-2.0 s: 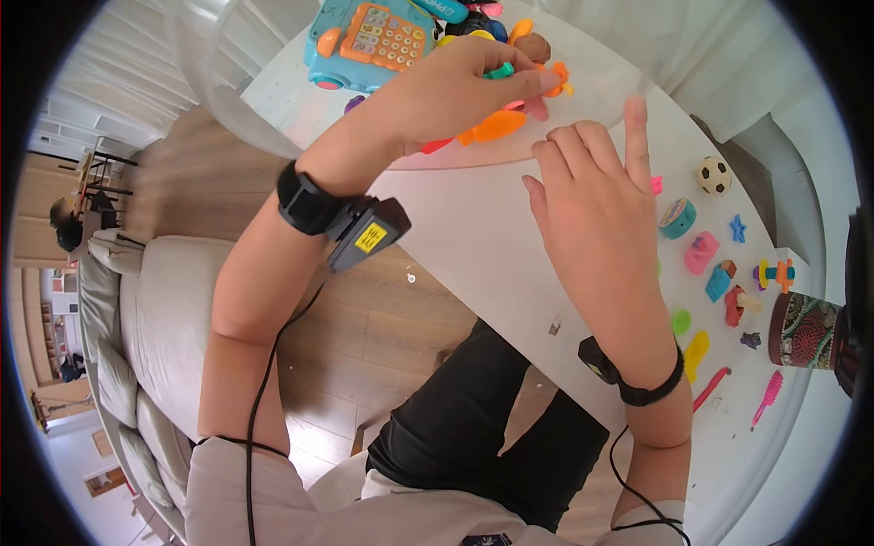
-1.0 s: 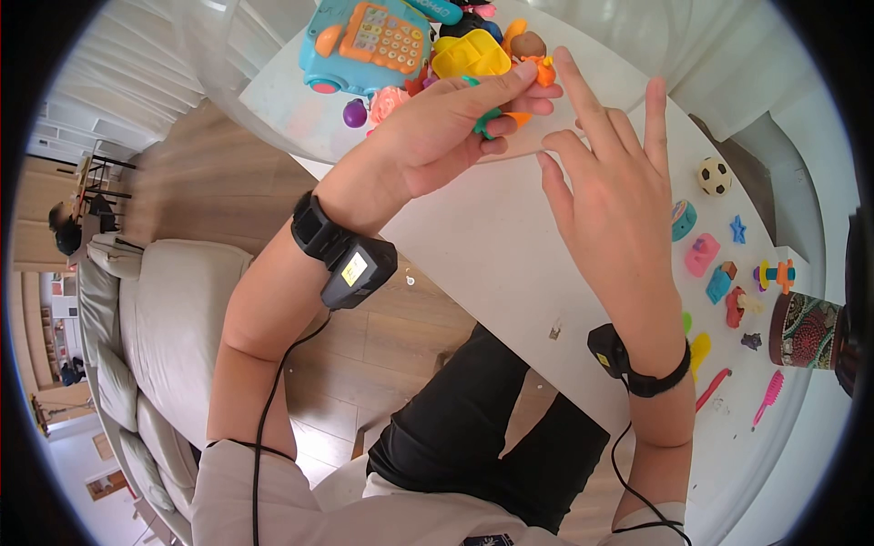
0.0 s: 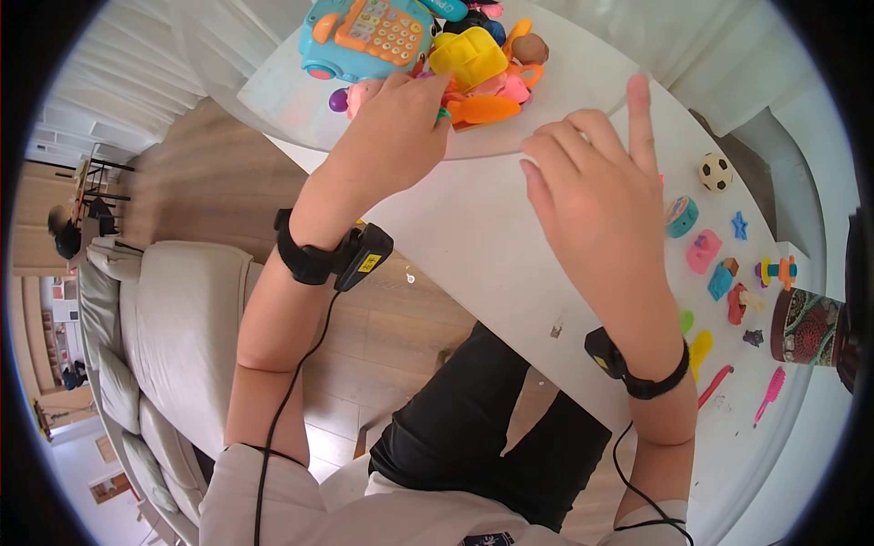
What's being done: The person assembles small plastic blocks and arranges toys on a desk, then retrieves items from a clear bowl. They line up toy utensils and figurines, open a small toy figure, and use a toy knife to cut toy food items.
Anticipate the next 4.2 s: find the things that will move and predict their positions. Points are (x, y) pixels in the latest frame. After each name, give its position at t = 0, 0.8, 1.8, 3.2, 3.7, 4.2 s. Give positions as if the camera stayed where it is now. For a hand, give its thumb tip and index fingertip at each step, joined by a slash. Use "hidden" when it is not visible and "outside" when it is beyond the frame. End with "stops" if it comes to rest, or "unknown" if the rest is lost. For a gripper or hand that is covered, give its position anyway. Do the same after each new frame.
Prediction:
clear plastic bowl: (430, 41) (427, 41) (430, 45) (428, 54) (434, 52) (453, 51)
green toy dinosaur: (444, 113) (450, 127) (446, 152) (518, 120) hidden hidden
yellow toy tray: (468, 57) (468, 57) (468, 57) (445, 68) (517, 62) (522, 64)
left hand: (424, 114)/(448, 82) (429, 128)/(445, 101) (420, 149)/(434, 123) (505, 129)/(513, 82) (525, 132)/(546, 81) (533, 133)/(544, 94)
right hand: (553, 166)/(552, 159) (558, 180)/(550, 171) (556, 182)/(545, 161) (533, 194)/(530, 168) (549, 193)/(543, 177) (547, 198)/(555, 179)

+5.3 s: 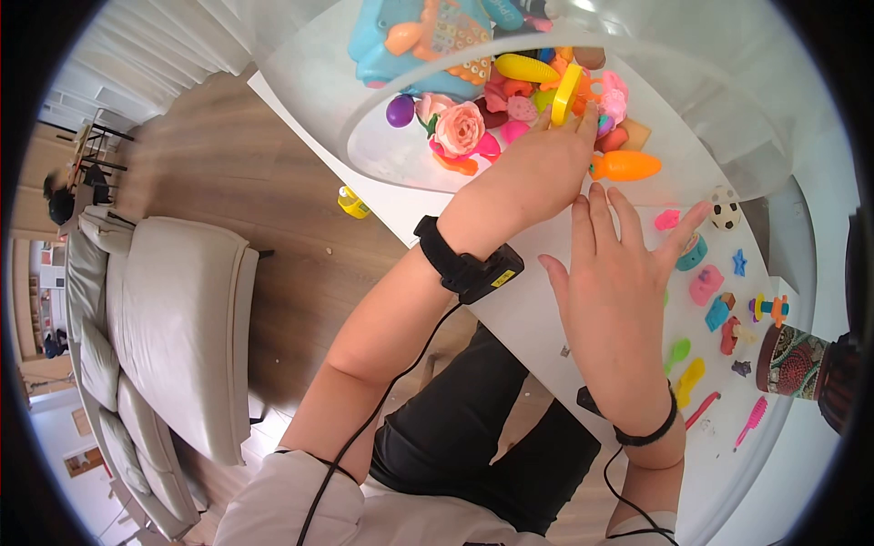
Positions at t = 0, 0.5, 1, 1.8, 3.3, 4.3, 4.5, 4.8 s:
clear plastic bowl: (512, 75) (490, 72) (510, 81) (506, 62) (446, 28) outside outside outside
green toy dinosaur: hidden hidden hidden hidden (397, 157) (459, 295) (482, 279) (523, 346)
yellow toy tray: (567, 94) (542, 96) (558, 88) (550, 79) (512, 55) stops
left hand: (578, 188)/(587, 113) (576, 172)/(591, 106) (579, 175)/(593, 114) (565, 154)/(592, 88) (365, 89)/(427, 133) (473, 312)/(503, 269) (491, 298)/(501, 274) (531, 351)/(537, 324)
right hand: (562, 260)/(591, 202) (562, 261)/(589, 201) (569, 260)/(597, 203) (569, 256)/(593, 206) (540, 135)/(527, 95) (552, 98)/(549, 81) (513, 238)/(512, 209) (557, 377)/(553, 358)

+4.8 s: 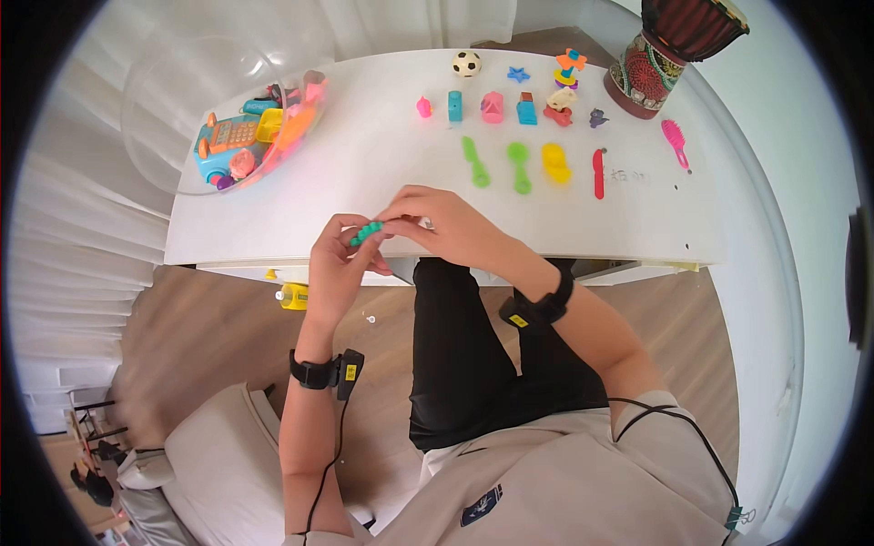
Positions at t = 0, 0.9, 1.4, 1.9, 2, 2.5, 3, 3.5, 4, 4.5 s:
green toy dinosaur: (365, 233) (467, 191) (477, 104) (501, 65) (500, 66) (496, 71) (503, 74) (514, 25) (265, 86) (222, 135)
left hand: (377, 234)/(370, 220) (448, 204)/(450, 191) (464, 112)/(458, 101) (496, 75)/(494, 66) (490, 75)/(490, 66) (493, 83)/(499, 64) (496, 84)/(503, 69) (489, 32)/(501, 18) (247, 115)/(236, 99) (204, 132)/(202, 125)
right hand: (393, 228)/(384, 223) (555, 201)/(549, 193) (600, 209)/(597, 204) (602, 217)/(602, 213) (603, 219)/(603, 216) (604, 222)/(606, 217) (604, 221)/(607, 217) (603, 219)/(604, 215) stops

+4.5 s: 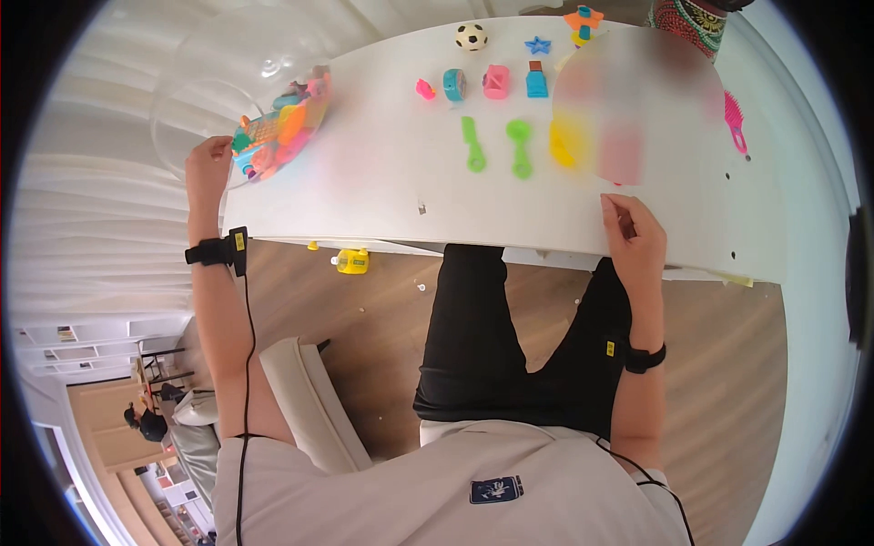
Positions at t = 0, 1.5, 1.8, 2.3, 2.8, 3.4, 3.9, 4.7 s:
left hand: (224, 142)/(224, 135) (315, 216)/(301, 201) (448, 204)/(442, 188) (504, 191)/(509, 167) (515, 198)/(525, 176) (507, 192)/(518, 166) (499, 190)/(515, 160) (490, 189)/(506, 172)
right hand: (607, 205)/(610, 201) (603, 195)/(608, 185) (550, 182)/(560, 151) (552, 189)/(562, 164) (557, 189)/(567, 164) (555, 189)/(563, 162) (552, 191)/(557, 158) (552, 189)/(564, 149)

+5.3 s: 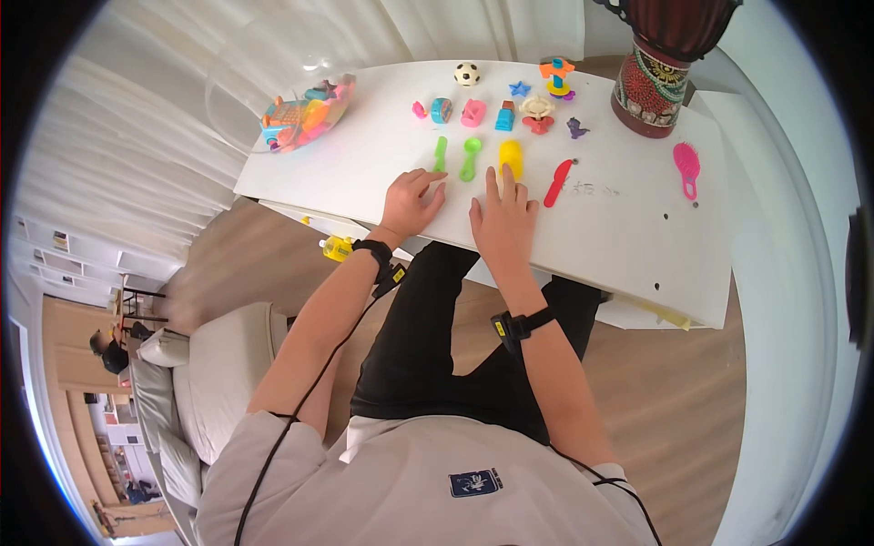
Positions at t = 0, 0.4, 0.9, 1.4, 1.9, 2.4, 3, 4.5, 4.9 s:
left hand: (440, 188)/(445, 178) (438, 187)/(439, 175) (437, 185)/(440, 177) (434, 183)/(437, 172) (410, 146)/(402, 132) (426, 117)/(421, 97) (423, 116)/(410, 96) stops
right hand: (476, 205)/(493, 172) (478, 205)/(494, 171) (488, 205)/(504, 176) (488, 205)/(499, 182) (489, 203)/(498, 180) (582, 156)/(601, 132) (574, 144)/(593, 117) (572, 139)/(584, 126) (572, 139)/(584, 127)

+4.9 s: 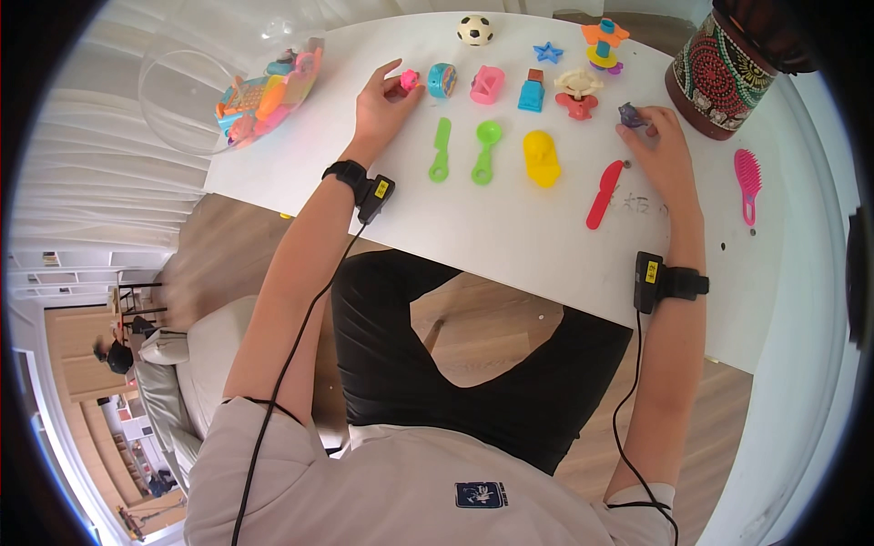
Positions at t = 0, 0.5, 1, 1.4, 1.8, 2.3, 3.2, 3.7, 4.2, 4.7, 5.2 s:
purple toy dinosaur: (631, 116) (630, 116) (631, 116) (648, 114) (649, 115) (648, 114) (647, 118) (648, 116) (649, 116) (645, 114) (640, 109)
right hand: (621, 129)/(635, 114) (622, 130)/(635, 114) (623, 129)/(635, 115) (640, 126)/(652, 113) (639, 129)/(653, 118) (639, 129)/(652, 116) (639, 129)/(652, 113) (639, 130)/(652, 114) (638, 129)/(653, 113) (640, 128)/(649, 114) (647, 119)/(647, 109)

